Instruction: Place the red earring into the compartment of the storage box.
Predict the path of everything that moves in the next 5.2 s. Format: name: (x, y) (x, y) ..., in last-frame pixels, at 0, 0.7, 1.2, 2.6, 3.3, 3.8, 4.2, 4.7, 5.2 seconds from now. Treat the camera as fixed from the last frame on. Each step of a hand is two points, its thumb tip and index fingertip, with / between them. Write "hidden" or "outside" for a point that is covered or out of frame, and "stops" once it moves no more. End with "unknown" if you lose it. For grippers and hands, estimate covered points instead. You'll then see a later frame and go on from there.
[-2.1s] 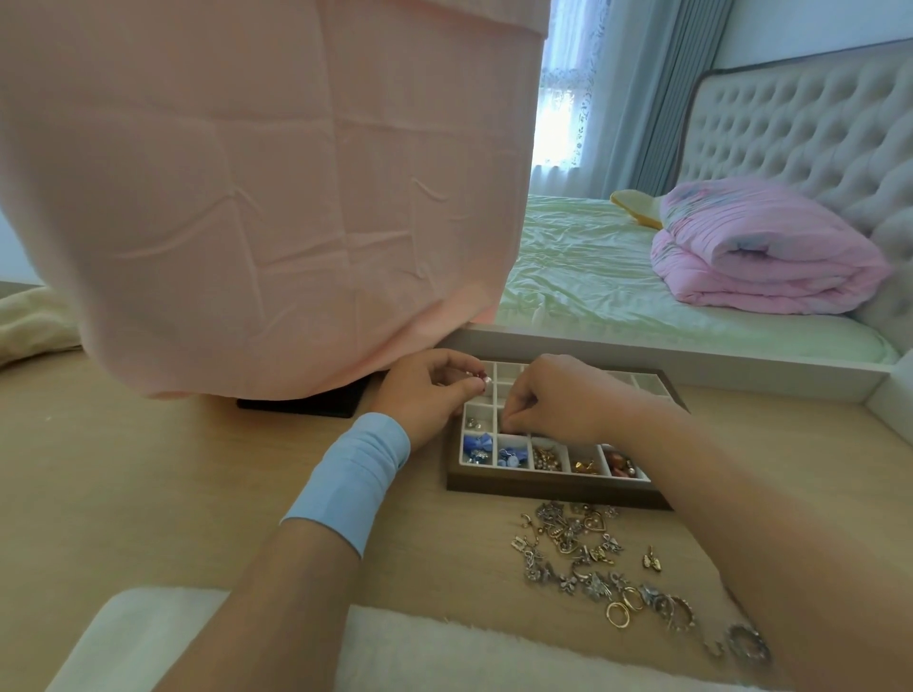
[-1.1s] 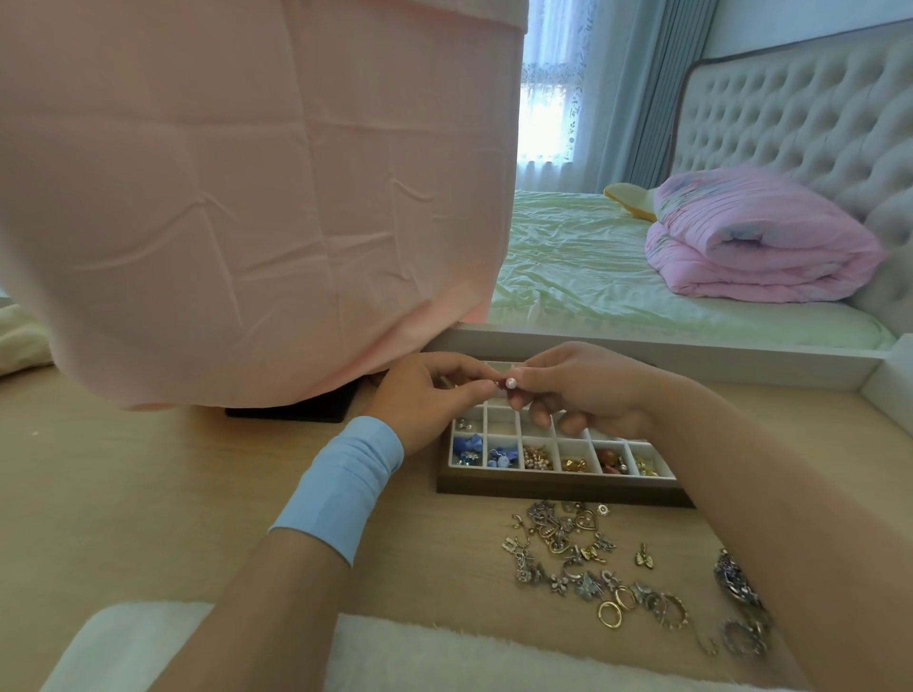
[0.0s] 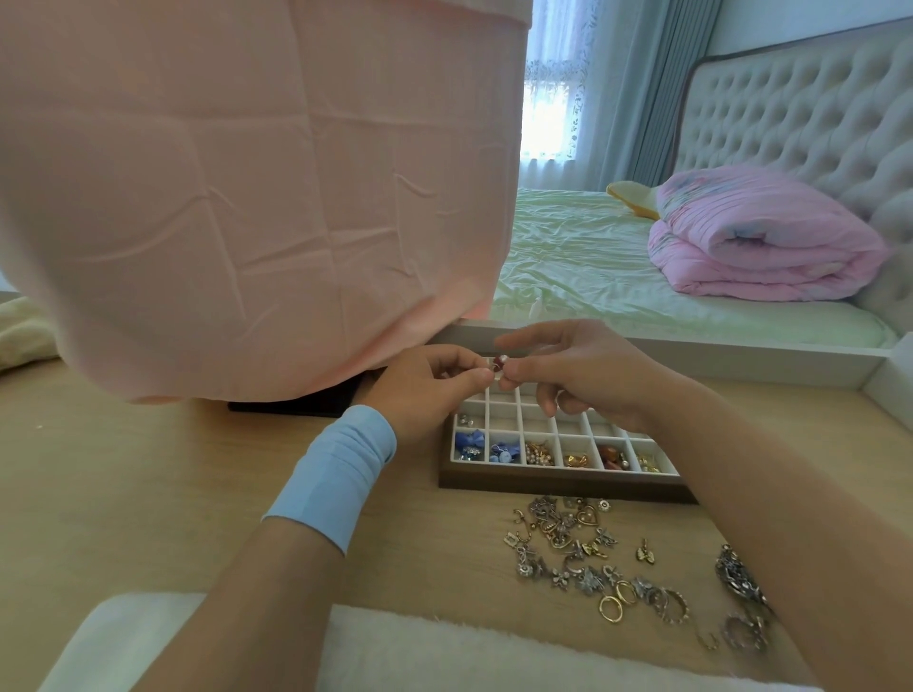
red bow earring with pearl: (499, 364) (498, 354) (500, 358) (477, 556) stops
red bow earring with pearl: (492, 367) (485, 364) (489, 363) (497, 481) (495, 481) (488, 463) (492, 460) (487, 476) (493, 492)
small open hoop earring: hidden hidden hidden hidden (492, 488) (480, 472) (481, 473) (482, 473) (486, 490)
left hand: (494, 370)/(496, 376) (488, 365)/(489, 377) (487, 362)/(491, 369) (482, 480)/(494, 476) (476, 480)/(488, 489) (471, 473)/(474, 470) (480, 474)/(481, 459) (468, 470)/(480, 470) (475, 480)/(487, 488)
right hand: (505, 372)/(499, 358) (495, 370)/(500, 356) (499, 372)/(497, 361) (512, 473)/(511, 479) (505, 480)/(488, 492) (502, 463)/(489, 489) (500, 457)/(487, 487) (500, 479)/(492, 475) (505, 491)/(494, 497)

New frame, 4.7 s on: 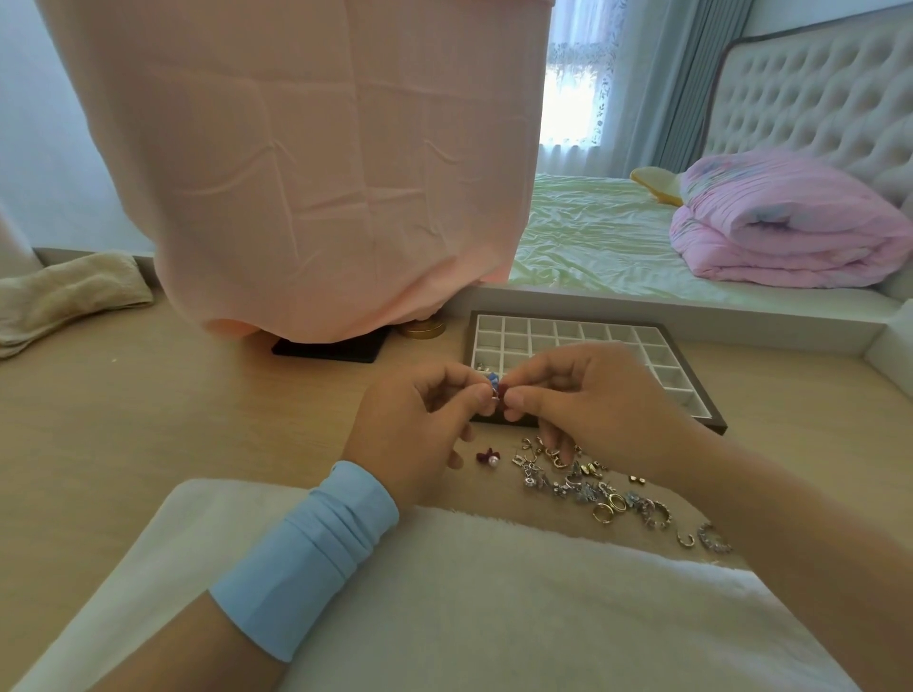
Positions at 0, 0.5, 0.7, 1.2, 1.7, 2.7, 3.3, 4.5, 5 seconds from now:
red bow earring with pearl: (488, 457) (488, 457) (488, 457) (488, 457) (488, 457) (488, 457) (488, 457) (483, 440) (507, 399)
red bow earring with pearl: (499, 395) (504, 409) (501, 404) (503, 411) (503, 381) (498, 384) (488, 368) (459, 387) (473, 387)
small open hoop earring: (495, 392) (498, 407) (497, 403) (499, 412) (501, 373) (505, 382) (505, 373) (462, 389) (479, 384)
left hand: (483, 389)/(494, 388) (489, 398)/(498, 405) (486, 392)/(492, 400) (492, 401)/(505, 402) (500, 400)/(502, 380) (492, 390)/(499, 375) (487, 380)/(489, 360) (450, 386)/(467, 376) (462, 384)/(479, 369)
right hand: (510, 399)/(503, 395) (514, 410)/(504, 412) (509, 401)/(504, 407) (509, 405)/(503, 413) (505, 399)/(503, 393) (511, 379)/(509, 401) (509, 380)/(505, 360) (487, 442)/(472, 437) (518, 407)/(483, 402)

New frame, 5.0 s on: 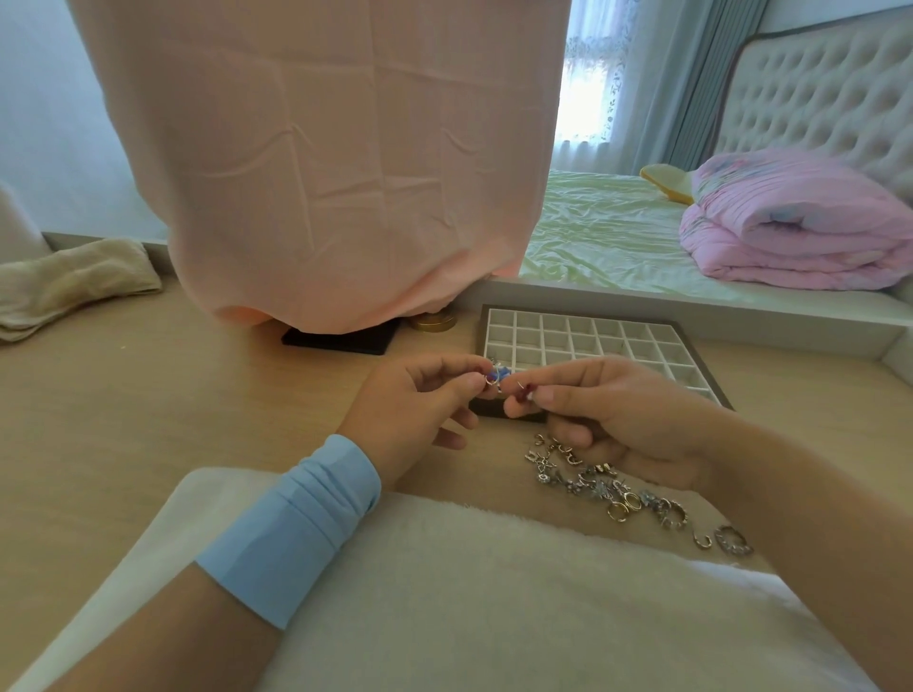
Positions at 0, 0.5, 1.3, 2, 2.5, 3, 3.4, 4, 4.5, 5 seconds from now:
red bow earring with pearl: (525, 394) (503, 456) stops
red bow earring with pearl: (488, 381) (500, 375) (517, 377) (504, 372) (509, 386) (506, 370) (518, 399) (510, 412) (515, 379) (515, 360)
small open hoop earring: (495, 378) (506, 373) (528, 372) (522, 372) (522, 385) (519, 379) (529, 405) (529, 393) (529, 383) (544, 354)
left hand: (477, 378)/(495, 363) (491, 371)/(497, 368) (513, 398)/(519, 342) (502, 392)/(517, 353) (505, 397)/(525, 361) (507, 391)/(519, 367) (516, 408)/(531, 390) (513, 419)/(520, 407) (523, 397)/(520, 361) (510, 388)/(522, 343)
right hand: (534, 402)/(499, 397) (514, 383)/(522, 342) (545, 354)/(544, 354) (538, 369)/(528, 384) (524, 381)/(516, 380) (527, 377)/(529, 383) (535, 410)/(539, 416) (518, 425)/(522, 433) (544, 368)/(537, 374) (563, 346)/(562, 337)

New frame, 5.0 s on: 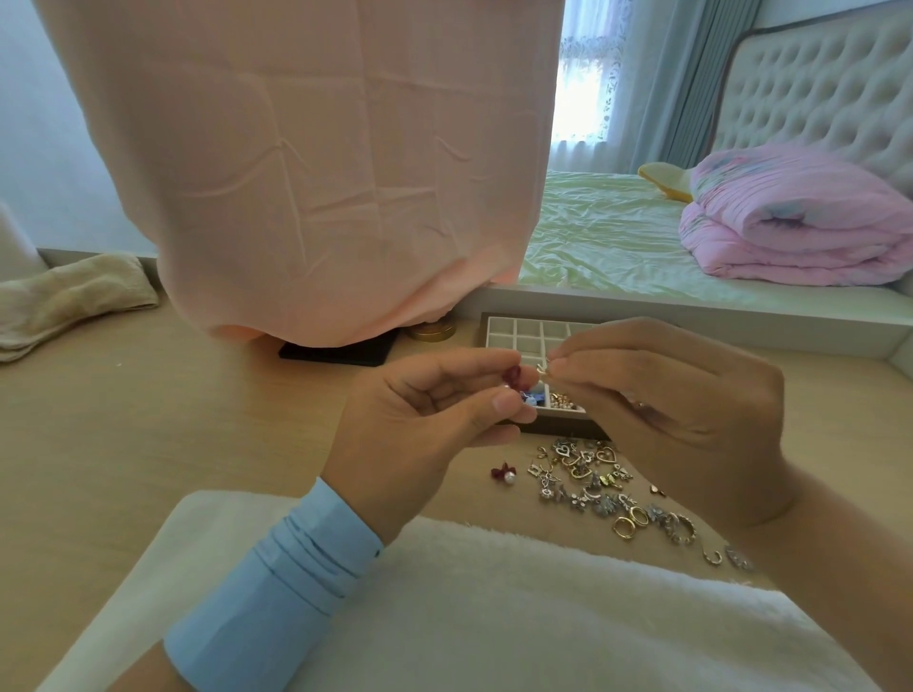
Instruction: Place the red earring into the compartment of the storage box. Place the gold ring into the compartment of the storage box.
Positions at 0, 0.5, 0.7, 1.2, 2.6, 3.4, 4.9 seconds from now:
red bow earring with pearl: (504, 474) (504, 474) (504, 474) (506, 477) hidden (527, 376) (527, 376)
red bow earring with pearl: (514, 378) (477, 433) (468, 447) (474, 452) (506, 330) (521, 318) (519, 362)
small open hoop earring: (544, 370) (520, 457) (519, 491) (520, 501) stops
left hand: (509, 407)/(521, 360) (478, 456)/(494, 447) (472, 455)/(490, 439) (475, 453)/(487, 447) (504, 328)/(507, 325) (515, 315)/(518, 310) (507, 351)/(519, 357)
right hand: (563, 362)/(562, 353) (517, 453)/(519, 458) (513, 477)/(500, 480) (503, 459)/(490, 462) (529, 364)/(544, 377) (528, 311)/(514, 309) (522, 356)/(526, 366)

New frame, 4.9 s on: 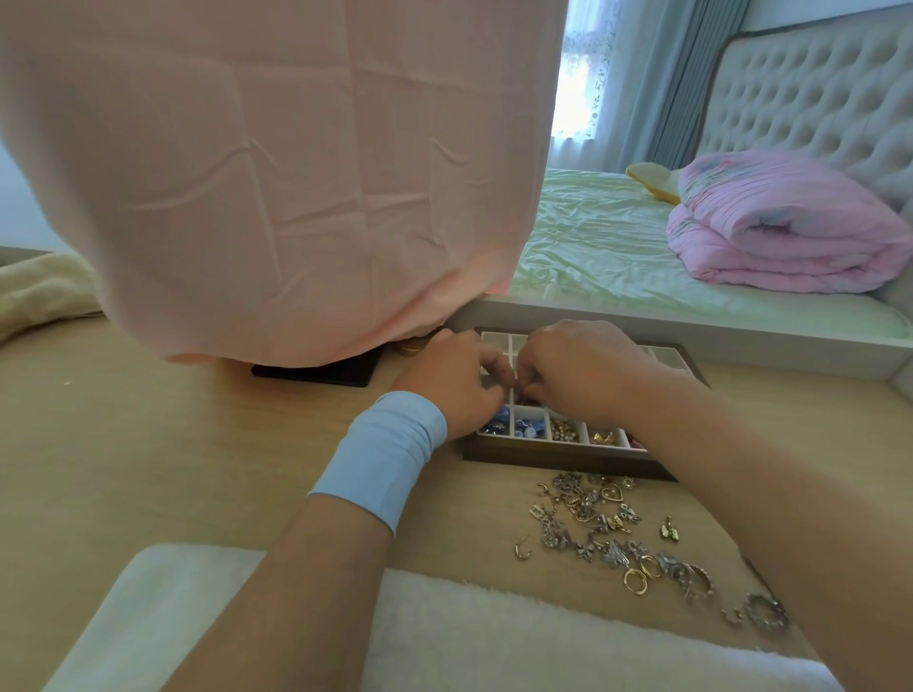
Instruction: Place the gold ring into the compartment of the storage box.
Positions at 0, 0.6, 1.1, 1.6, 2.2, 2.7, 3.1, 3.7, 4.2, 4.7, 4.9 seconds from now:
red bow earring with pearl: (516, 385) (525, 392) (533, 398) stops
small round silver earring: (628, 482) (628, 482) (635, 480) (629, 443) (573, 393) (553, 398) stops
silver earring: (668, 564) (668, 564) (668, 564) (668, 564) (668, 564) (668, 564) (668, 564) (668, 565) (668, 566) (677, 521) (661, 500)
left hand: (505, 375)/(517, 382) (585, 388)/(590, 393) (622, 480)/(623, 475) (632, 457)/(633, 439) (536, 395)/(541, 389) (478, 366)/(500, 362) (518, 378)/(523, 365) (657, 536)/(678, 543) (646, 524)/(664, 527) (657, 529)/(654, 521) (665, 500)/(665, 504)
right hand: (520, 379)/(524, 389) (608, 411)/(607, 416) (640, 464)/(611, 465) (632, 443)/(641, 449) (569, 381)/(566, 385) (556, 379)/(556, 387) (584, 370)/(582, 365) (661, 561)/(667, 543) (666, 564)/(660, 554) (673, 521)/(688, 522) (679, 502)/(676, 501)

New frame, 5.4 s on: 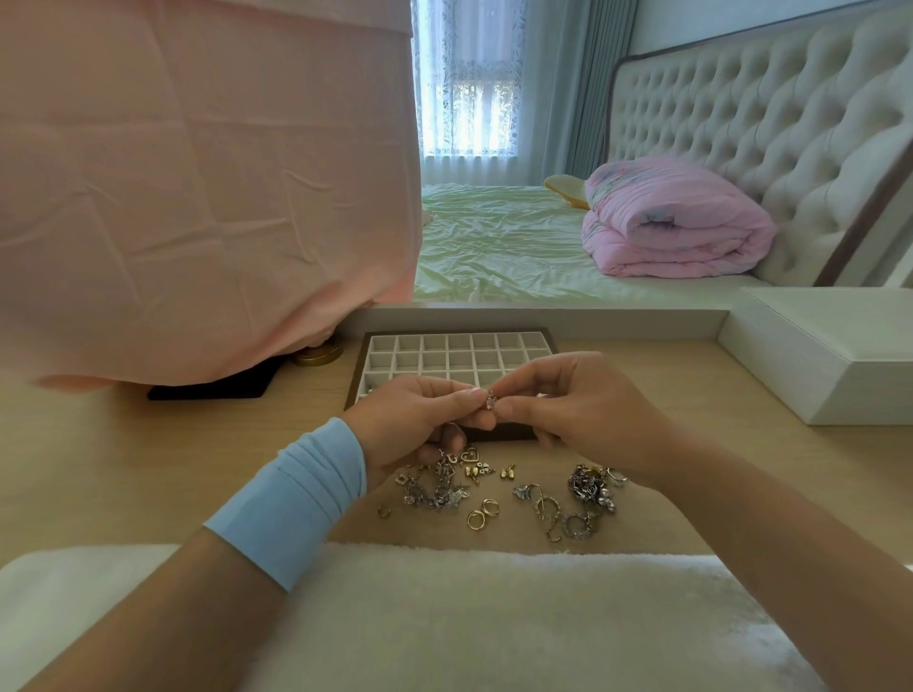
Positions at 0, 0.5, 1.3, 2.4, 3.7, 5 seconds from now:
silver earring: (489, 401) (437, 317) (459, 358) hidden hidden hidden
gold ring: (489, 508) (489, 508) (489, 508) (489, 508) (483, 332) (486, 382)
left hand: (482, 395)/(495, 406) (428, 314)/(435, 320) (430, 351)/(437, 352) (469, 411)/(476, 413) (490, 336)/(482, 335) (464, 374)/(472, 372)
right hand: (493, 407)/(490, 397) (436, 315)/(431, 321) (451, 349)/(455, 355) (483, 445)/(483, 440) (477, 337)/(481, 332) (477, 368)/(493, 369)

